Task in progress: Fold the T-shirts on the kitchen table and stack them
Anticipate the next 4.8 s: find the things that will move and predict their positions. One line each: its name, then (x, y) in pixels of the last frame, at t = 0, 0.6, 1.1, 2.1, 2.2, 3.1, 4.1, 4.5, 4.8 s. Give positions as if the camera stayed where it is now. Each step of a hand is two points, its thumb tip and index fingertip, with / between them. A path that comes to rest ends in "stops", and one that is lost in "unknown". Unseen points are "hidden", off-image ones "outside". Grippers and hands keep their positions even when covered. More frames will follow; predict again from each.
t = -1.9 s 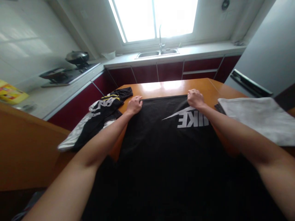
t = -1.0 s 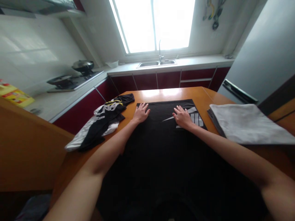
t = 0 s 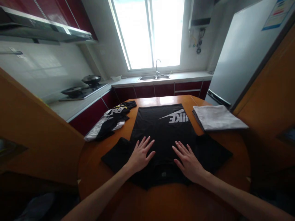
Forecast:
left hand: (155, 153)/(155, 142) (151, 153)/(151, 142) (148, 134)/(146, 127) (147, 134)/(144, 128) (149, 136)/(145, 129) (151, 138)/(149, 130) (165, 168)/(169, 146) (176, 176)/(181, 155) (179, 178)/(184, 160)
right hand: (175, 160)/(172, 148) (176, 163)/(173, 150) (176, 140)/(178, 132) unknown

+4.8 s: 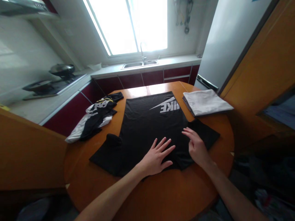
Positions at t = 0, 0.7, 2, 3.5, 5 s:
left hand: (172, 165)/(176, 147) (170, 161)/(172, 143) (135, 158)/(136, 147) (143, 136)/(145, 127) (149, 140)/(152, 133)
right hand: (191, 139)/(181, 131) (178, 148)/(174, 139) (176, 149)/(172, 140) (165, 134)/(159, 126) (166, 134)/(160, 129)

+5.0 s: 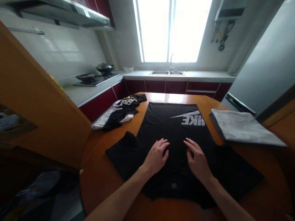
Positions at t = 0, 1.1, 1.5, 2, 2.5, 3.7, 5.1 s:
black Nike T-shirt: (174, 141) (174, 141) (174, 141) (174, 141) (174, 141) (175, 142) (169, 148)
left hand: (168, 150)/(172, 144) (164, 146)/(163, 136) (164, 148)/(165, 138) (173, 155)/(173, 143) (174, 155)/(176, 142) (143, 196)/(150, 194) (230, 197)/(233, 182)
right hand: (189, 149)/(183, 141) (182, 147)/(181, 138) (187, 144)/(185, 136) (181, 150)/(180, 140) (188, 161)/(189, 144) (213, 209)/(203, 202) (264, 184)/(266, 179)

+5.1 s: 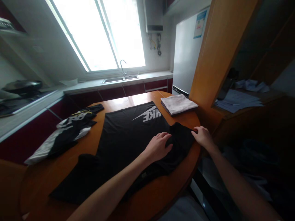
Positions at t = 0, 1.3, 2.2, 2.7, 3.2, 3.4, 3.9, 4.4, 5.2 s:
left hand: (171, 145)/(172, 137) (162, 135)/(163, 127) (171, 142)/(169, 132) stops
right hand: (192, 132)/(194, 129) (172, 125)/(169, 126) (169, 124)/(167, 127) (170, 123)/(169, 126) (168, 125)/(168, 122) (169, 124)/(169, 121) (178, 129)/(173, 128) (186, 154)/(180, 141) (170, 143)/(170, 131)

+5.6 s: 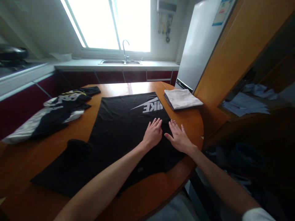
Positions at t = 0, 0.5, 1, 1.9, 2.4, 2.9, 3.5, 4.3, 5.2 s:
black Nike T-shirt: (132, 131) (132, 131) (132, 131) (132, 131) (132, 131) (135, 134) stops
left hand: (161, 129)/(163, 121) (160, 128)/(164, 121) (165, 131)/(165, 124) (157, 119)/(159, 116) (45, 168)/(32, 170) (46, 171)/(41, 174) (99, 141)/(103, 137) (99, 173)/(102, 159) (84, 173)/(92, 158)
right hand: (165, 133)/(168, 122) (180, 119)/(179, 114) (174, 124)/(172, 118) (172, 125)/(171, 122) (175, 122)/(172, 120) (178, 111)/(172, 111) (123, 156)/(119, 152) (125, 156)/(124, 158) (113, 158)/(108, 149)

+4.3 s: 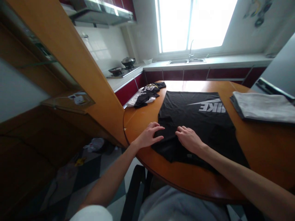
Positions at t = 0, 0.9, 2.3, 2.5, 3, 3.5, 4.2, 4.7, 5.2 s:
left hand: (163, 137)/(165, 129) (156, 132)/(160, 126) (168, 129)/(167, 120) (168, 127)/(167, 118) (170, 129)/(171, 121) (173, 127)/(173, 119) (173, 128)/(174, 120) (173, 130)/(172, 120) (168, 125)/(167, 118)
right hand: (179, 135)/(178, 137) (171, 133)/(168, 126) (213, 145)/(209, 137) (222, 144)/(217, 136) (249, 137)/(241, 131) (222, 129)/(219, 121) (214, 134)/(216, 126) stops

